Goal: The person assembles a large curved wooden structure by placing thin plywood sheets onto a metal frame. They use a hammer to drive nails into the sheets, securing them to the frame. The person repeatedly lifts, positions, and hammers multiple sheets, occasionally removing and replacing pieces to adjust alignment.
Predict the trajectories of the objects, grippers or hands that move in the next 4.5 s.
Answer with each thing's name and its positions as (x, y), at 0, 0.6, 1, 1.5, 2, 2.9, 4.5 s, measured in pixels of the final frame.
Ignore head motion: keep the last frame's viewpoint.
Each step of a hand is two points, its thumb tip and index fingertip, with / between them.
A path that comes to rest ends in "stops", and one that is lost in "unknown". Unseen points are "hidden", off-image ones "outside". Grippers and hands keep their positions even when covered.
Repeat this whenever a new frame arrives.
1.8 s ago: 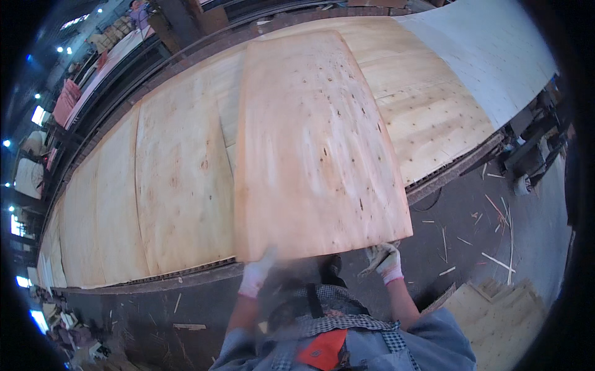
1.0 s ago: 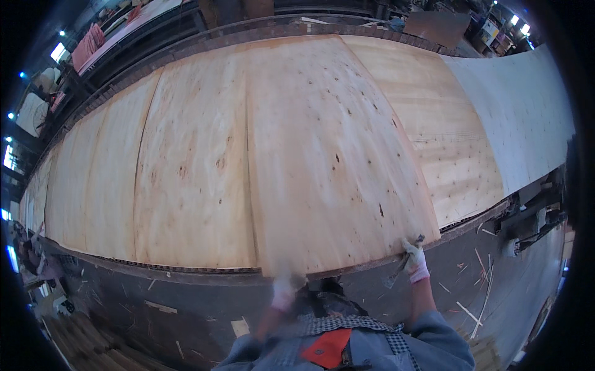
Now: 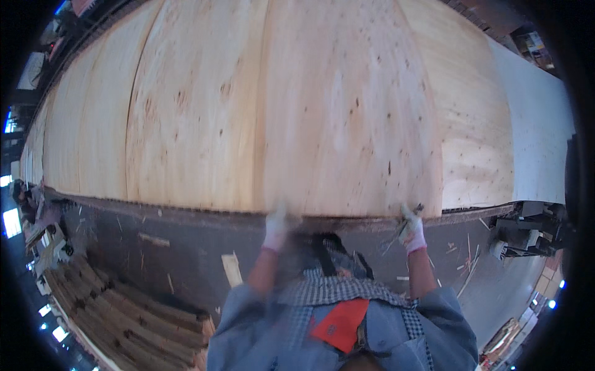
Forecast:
pinkish wood veneer sheet: (349, 97) (345, 132) (346, 153) stops
metal scraper-like hand tool: (402, 229) (399, 223) (414, 261) (419, 267) (356, 246) (263, 293) (253, 308)
narrow veneer strip: (232, 271) (232, 271) (232, 271) (232, 271) (232, 271) (232, 271) (270, 309)
left hand: (283, 205)/(290, 208) (289, 216)/(289, 227) (281, 283)/(265, 280) (295, 323)/(292, 322) (268, 321)/(271, 320) (284, 365)/(290, 361) (251, 348)/(252, 346)
right hand: (403, 209)/(405, 201) (401, 199)/(398, 198) (406, 247)/(402, 243) (407, 255)/(405, 249) (348, 256)/(346, 250) (261, 296)/(259, 293) (253, 310)/(252, 306)

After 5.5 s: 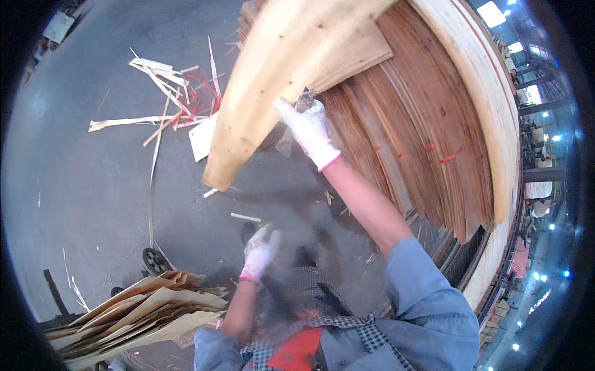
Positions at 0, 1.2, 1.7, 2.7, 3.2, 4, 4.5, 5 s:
metal scraper-like hand tool: (295, 121) (134, 303) (126, 291) outside outside outside outside outside
narrow veneer strip: (274, 65) (220, 227) stops
pale knotted veneer sheet: outside outside (114, 357) (115, 317) (118, 332) (121, 325) (131, 321) (134, 325)
left hand: (276, 235)/(270, 228) outside outside (130, 341)/(129, 338) (127, 349)/(131, 346) (123, 348)/(124, 344) (136, 360)/(140, 357) (139, 368)/(142, 366)
right hand: (278, 105)/(281, 101) (129, 308)/(103, 300) (132, 293)/(110, 284) outside outside outside outside outside/(173, 370)

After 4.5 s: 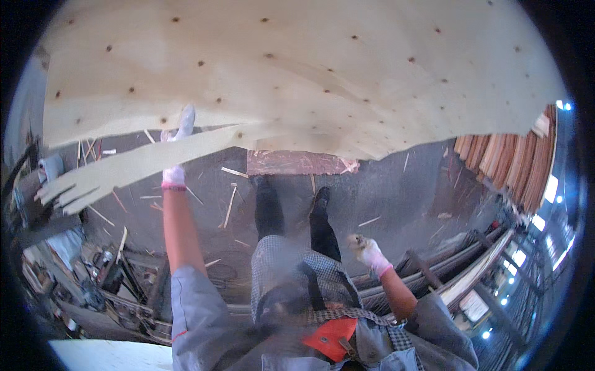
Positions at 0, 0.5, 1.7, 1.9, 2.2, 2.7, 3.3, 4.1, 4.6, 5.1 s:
metal scraper-like hand tool: (360, 246) (341, 218) (421, 329) (409, 355) (383, 370) outside outside (187, 344) (167, 329) (172, 333)
pale knotted veneer sheet: (288, 65) (265, 74) (468, 192) (495, 275) outside outside outside outside outside outside
left hand: (178, 134)/(183, 137) (166, 156)/(171, 158) (180, 143)/(183, 136) (223, 133)/(223, 123) (352, 206)/(344, 183) (401, 324)/(402, 312) outside (244, 352)/(240, 348) (240, 360)/(243, 357) (234, 344)/(235, 340)
right hand: (354, 249)/(349, 241) (329, 208)/(349, 184) (395, 316)/(417, 306) (388, 345)/(409, 340) outside/(388, 368) outside outside (184, 349)/(186, 349) (165, 335)/(166, 334) (167, 338)/(168, 336)

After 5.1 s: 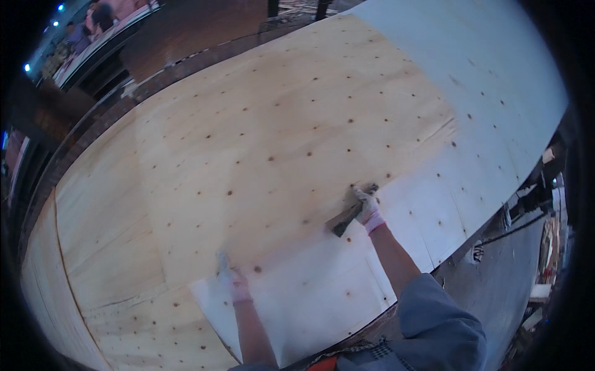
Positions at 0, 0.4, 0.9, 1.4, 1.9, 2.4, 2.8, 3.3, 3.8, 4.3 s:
metal scraper-like hand tool: (352, 211) (359, 208) (361, 200) (361, 202) (348, 289) (334, 354) outside hidden hidden hidden
pale knotted veneer sheet: (293, 139) (294, 143) (245, 185) (239, 176) (243, 365) (243, 365) (243, 365) hidden hidden hidden
left hand: (226, 255)/(223, 248) (225, 251)/(222, 248) (235, 249)/(228, 239) (239, 240)/(249, 243) (284, 365)/(288, 353) outside outside outside unknown
right hand: (359, 188)/(355, 183) (361, 183)/(356, 180) (362, 175)/(354, 175) (366, 177)/(358, 180) (338, 285)/(323, 276) outside/(298, 366) outside unknown

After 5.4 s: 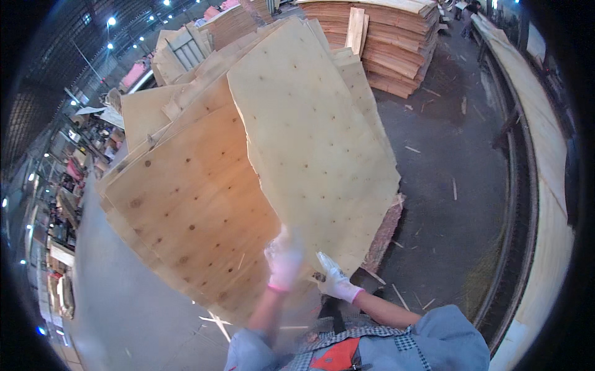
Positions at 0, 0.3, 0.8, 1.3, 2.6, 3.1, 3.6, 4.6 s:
metal scraper-like hand tool: (320, 277) hidden hidden hidden outside outside outside outside
pale knotted veneer sheet with split: (311, 148) (312, 150) (338, 156) (430, 165) outside outside outside outside
left hand: (300, 232)/(292, 241) (330, 236)/(320, 238) (394, 246)/(384, 252) (451, 274)/(443, 249) (442, 363)/(442, 362) (509, 305)/(508, 292) (515, 307)/(510, 300) (513, 298)/(511, 297)
right hand: (316, 276)/(321, 253) (321, 262)/(330, 242) (350, 266)/(355, 252) (395, 268)/(399, 260) outside outside outside unknown

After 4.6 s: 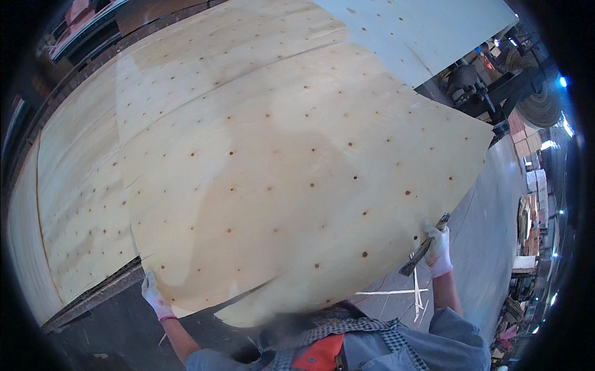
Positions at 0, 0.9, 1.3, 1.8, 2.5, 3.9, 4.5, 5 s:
metal scraper-like hand tool: (424, 246) (432, 235) (430, 241) (435, 231) (427, 240) (288, 100) (295, 107) (398, 108)
pale knotted veneer sheet with split: (302, 176) (294, 173) (274, 188) (268, 191) (290, 167) (272, 129) (271, 130) (294, 135)
left hand: (150, 272)/(150, 267) (151, 271)/(154, 268) (147, 269)/(152, 269) (151, 269)/(157, 274) (207, 197)/(181, 186) (207, 210)/(174, 192) (207, 205)/(172, 189) (177, 165)/(166, 151)
right hand: (426, 227)/(426, 219) (436, 215)/(439, 196) (437, 218)/(436, 205) (441, 207)/(440, 197) (425, 218)/(424, 210) (271, 99)/(262, 86) (276, 106)/(271, 94) (395, 113)/(389, 102)

